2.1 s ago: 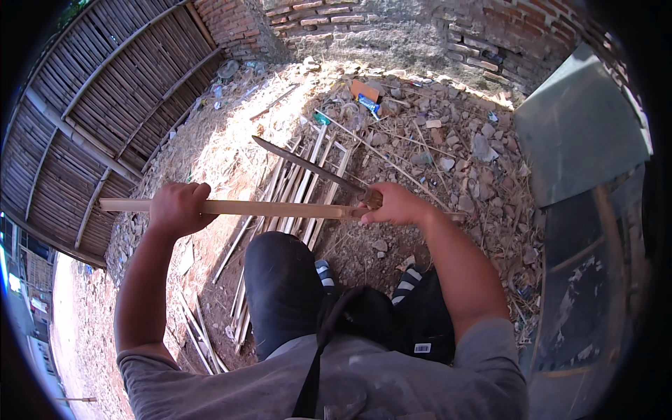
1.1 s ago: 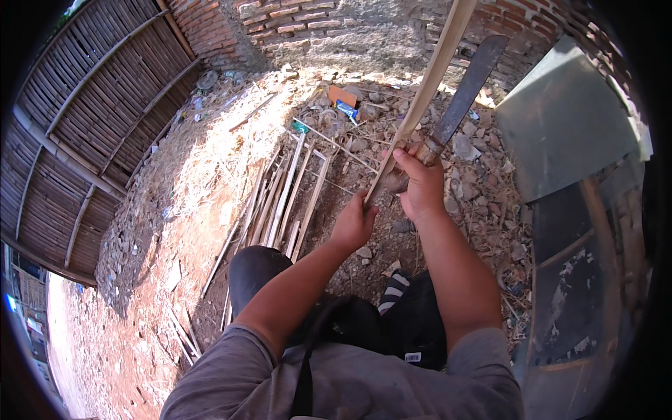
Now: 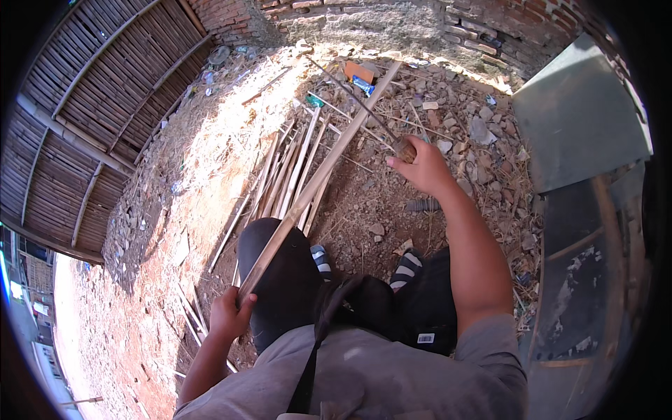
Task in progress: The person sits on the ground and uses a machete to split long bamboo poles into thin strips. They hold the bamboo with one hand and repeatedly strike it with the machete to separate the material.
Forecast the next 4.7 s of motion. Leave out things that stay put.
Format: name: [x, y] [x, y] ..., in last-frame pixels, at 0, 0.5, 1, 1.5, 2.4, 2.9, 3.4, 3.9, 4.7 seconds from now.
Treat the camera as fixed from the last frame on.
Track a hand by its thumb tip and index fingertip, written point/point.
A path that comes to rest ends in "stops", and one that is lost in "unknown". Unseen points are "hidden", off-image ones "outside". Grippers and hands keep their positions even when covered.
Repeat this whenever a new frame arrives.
machete with wooden handle: [362, 105] [316, 175] [321, 166] [314, 187] [300, 212] [310, 217] [316, 197] [354, 152] [353, 142]
long flat bamboo strip: [317, 180] [317, 195] [318, 201] [321, 204] [318, 201] [318, 202] [320, 204] [323, 209] [321, 202]
left hand: [254, 295]/[240, 299] [258, 303]/[244, 308] [256, 304]/[241, 309] [255, 304]/[240, 309] [253, 302]/[246, 310] [254, 302]/[249, 310] [259, 305]/[240, 307] stops
right hand: [389, 160]/[402, 148] [364, 202]/[362, 190] [369, 199]/[369, 186] [373, 202]/[367, 188] [366, 216]/[357, 201] [369, 209]/[364, 194] [380, 206]/[379, 194] [395, 186]/[394, 179] [382, 180]/[392, 170]

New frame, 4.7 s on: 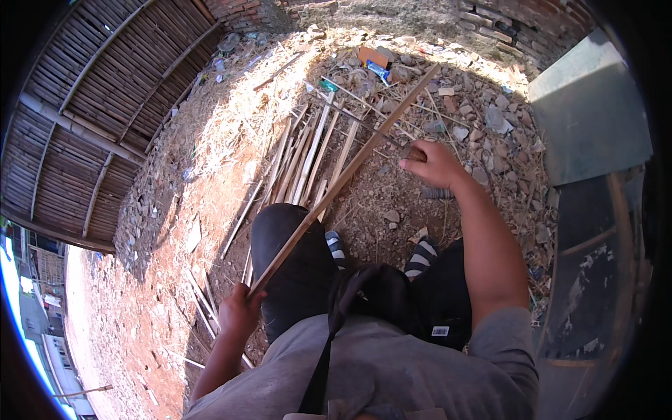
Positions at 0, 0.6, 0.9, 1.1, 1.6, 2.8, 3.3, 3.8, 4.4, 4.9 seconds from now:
machete with wooden handle: [370, 127] [332, 179] [337, 152] [318, 179] [323, 189] [342, 145] [322, 177] [336, 142] [325, 166] [329, 177]
long flat bamboo strip: [336, 188] [333, 187] [332, 180] [331, 182] [340, 192] [332, 182] [327, 170] [327, 177] [331, 184] [340, 184]
right hand: [400, 166]/[409, 156] [384, 196]/[386, 183] [386, 180]/[387, 169] [378, 192]/[377, 180] [384, 188]/[379, 172] [385, 179]/[391, 166] [368, 197]/[374, 174] [388, 171]/[391, 160] [387, 174]/[389, 162] [396, 174]/[397, 161]

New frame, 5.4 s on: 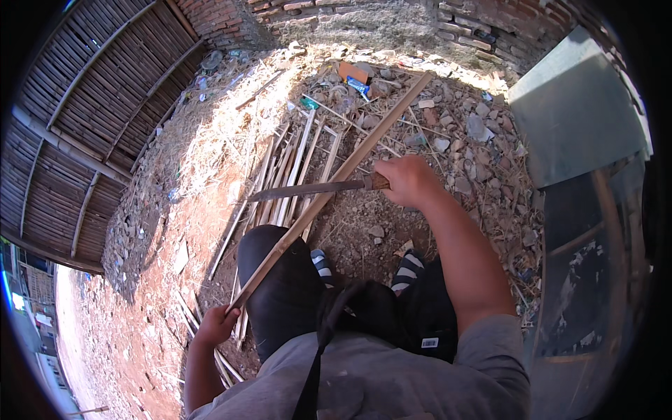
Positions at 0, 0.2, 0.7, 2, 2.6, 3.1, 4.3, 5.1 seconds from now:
machete with wooden handle: [326, 187] [367, 130] [350, 145] [306, 209] [332, 175] [330, 170] [344, 153] [339, 161]
long flat bamboo strip: [324, 195] [321, 197] [309, 189] [312, 201] [316, 205] [318, 207] [319, 208] [315, 217]
left hand: [238, 310]/[233, 319] [236, 309]/[231, 321] [245, 308]/[235, 305] [250, 312]/[240, 322] [250, 310]/[237, 318] stops
right hand: [391, 182]/[390, 170] [406, 167]/[413, 161] [383, 179]/[392, 168] [371, 208]/[371, 199] [386, 195]/[386, 189] [388, 193]/[388, 184] [391, 186]/[394, 178] [387, 196]/[390, 189]

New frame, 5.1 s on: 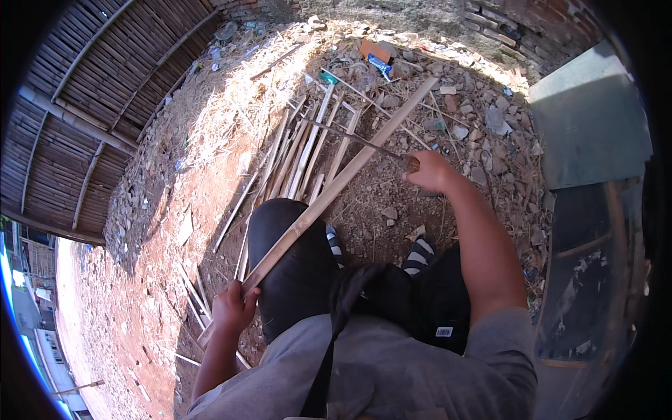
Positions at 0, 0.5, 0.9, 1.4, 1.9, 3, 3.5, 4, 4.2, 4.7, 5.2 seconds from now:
machete with wooden handle: [359, 139] [404, 121] [385, 119] [360, 146] [341, 176] [361, 137] [334, 175] [346, 156] [364, 136] [349, 153] [349, 157]
long flat bamboo strip: [330, 194] [331, 201] [334, 189] [329, 173] [331, 183] [333, 191] [332, 190] [332, 185] [330, 190] [333, 197] [337, 191]
right hand: [406, 179]/[410, 172] [423, 164]/[428, 157] [423, 165]/[432, 155] [415, 171]/[423, 155] [404, 184]/[402, 168] [406, 173]/[407, 163] [401, 180]/[401, 167] [407, 182]/[405, 172] [413, 173]/[411, 166] [408, 179]/[408, 169] [406, 181]/[408, 166]

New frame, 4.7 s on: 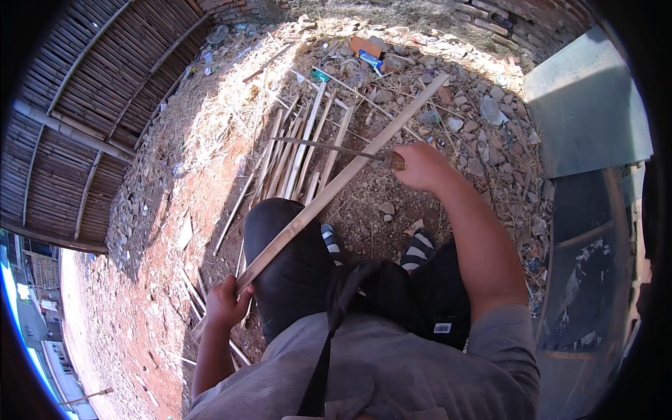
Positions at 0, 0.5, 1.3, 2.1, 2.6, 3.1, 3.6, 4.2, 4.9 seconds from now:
machete with wooden handle: [341, 149] [341, 153] [378, 107] [363, 133] [404, 110] [385, 102] [379, 105] [349, 147] [358, 138]
right hand: [402, 173]/[402, 162] [400, 174]/[401, 160] [416, 158]/[417, 148] [412, 169]/[414, 162] [425, 157]/[431, 153] [422, 154]/[427, 145] [417, 160]/[421, 150] [414, 165]/[414, 153] [422, 163]/[421, 150]

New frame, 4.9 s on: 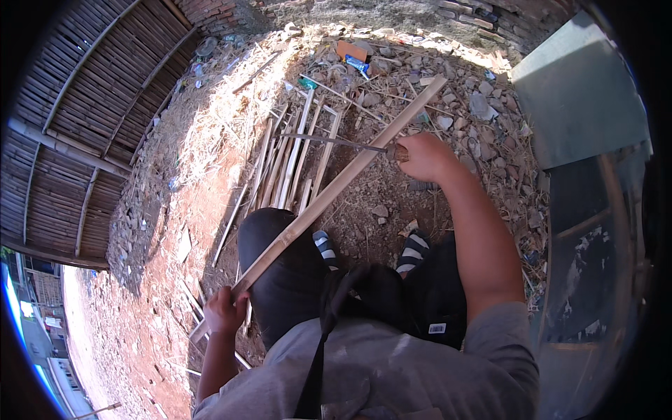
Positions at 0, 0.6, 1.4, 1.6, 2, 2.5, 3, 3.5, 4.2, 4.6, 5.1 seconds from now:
machete with wooden handle: [346, 143] [414, 106] [337, 134] [312, 170] [310, 185] [355, 121] [331, 143] [321, 166] [363, 111] [379, 92] [329, 158]
long flat bamboo strip: [326, 198] [329, 200] [321, 184] [320, 182] [315, 181] [320, 177] [318, 177] [322, 187] [319, 177] stops
right hand: [411, 164]/[410, 151] [437, 147]/[437, 136] [386, 174]/[386, 164] [377, 177]/[375, 165] [380, 176]/[380, 166] [397, 164]/[395, 155] [390, 173]/[387, 164] [390, 176]/[387, 169] [397, 159]/[402, 146] [401, 145]/[409, 138] [385, 183]/[387, 165]

